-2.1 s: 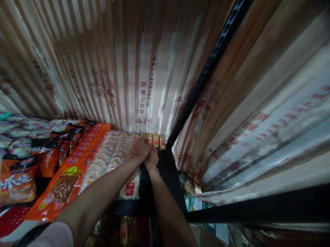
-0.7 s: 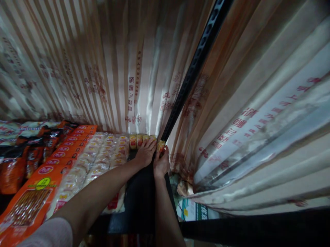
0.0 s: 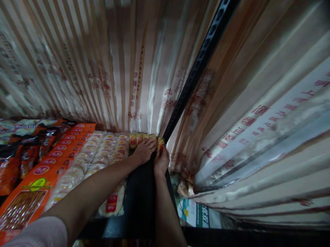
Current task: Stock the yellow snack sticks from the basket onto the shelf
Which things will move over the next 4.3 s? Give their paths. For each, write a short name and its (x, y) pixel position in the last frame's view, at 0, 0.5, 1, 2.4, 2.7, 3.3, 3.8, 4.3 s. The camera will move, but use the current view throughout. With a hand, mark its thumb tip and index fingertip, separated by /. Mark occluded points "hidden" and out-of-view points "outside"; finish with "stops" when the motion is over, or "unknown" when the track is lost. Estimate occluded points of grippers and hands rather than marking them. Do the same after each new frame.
left hand: (153, 151)/(157, 147) (152, 151)/(156, 147) (152, 151)/(156, 147) (151, 153)/(156, 146) (150, 153)/(155, 146) (153, 157)/(157, 150) (151, 178)/(155, 168) (138, 226)/(144, 209)
right hand: (160, 150)/(163, 145) (159, 152)/(160, 144) (158, 154)/(158, 144) (156, 154)/(156, 144) (156, 154)/(157, 144) (156, 154)/(157, 146) (154, 174)/(152, 163) (140, 225)/(139, 204)

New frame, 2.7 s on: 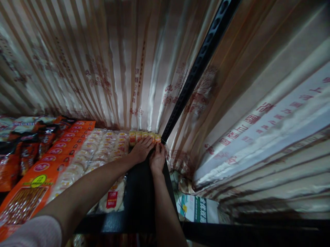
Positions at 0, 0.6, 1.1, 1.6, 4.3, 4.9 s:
left hand: (150, 151)/(155, 144) (153, 155)/(156, 148) (151, 176)/(155, 165) (137, 222)/(143, 205) unknown
right hand: (156, 151)/(156, 142) (155, 152)/(157, 144) (153, 171)/(152, 161) (139, 221)/(138, 201) outside outside

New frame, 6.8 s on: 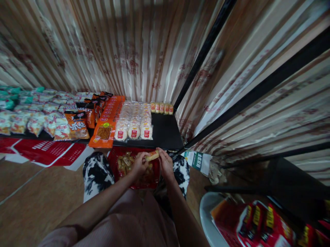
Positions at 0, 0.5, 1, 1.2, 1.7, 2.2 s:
yellow wrapped snack stick: (153, 157) (154, 156) (152, 155) (155, 154) (158, 152) (161, 141)
left hand: (146, 163)/(150, 157) (147, 161)/(152, 158) (147, 154)/(152, 152) (148, 153)/(154, 151) (154, 149)/(161, 149) (156, 145)/(159, 137)
right hand: (160, 151)/(157, 148) (159, 153)/(157, 149) (157, 155)/(155, 153) (155, 157)/(155, 152) (158, 155)/(158, 150) (161, 145)/(163, 142)

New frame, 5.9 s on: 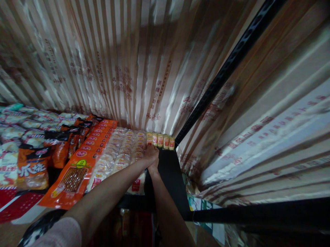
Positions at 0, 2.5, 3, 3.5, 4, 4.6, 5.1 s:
yellow wrapped snack stick: hidden (132, 229) (130, 229) (129, 236) (137, 233) (134, 241) (135, 241)

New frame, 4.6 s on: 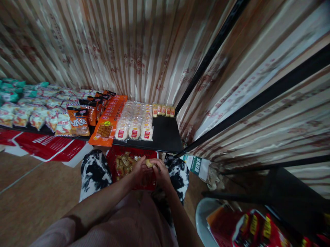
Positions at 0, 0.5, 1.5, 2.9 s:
yellow wrapped snack stick: (150, 163) (150, 163) (151, 161) (165, 142)
right hand: (154, 165)/(150, 164) (159, 163)/(154, 162) (156, 165)/(155, 158) (166, 146)/(167, 144)

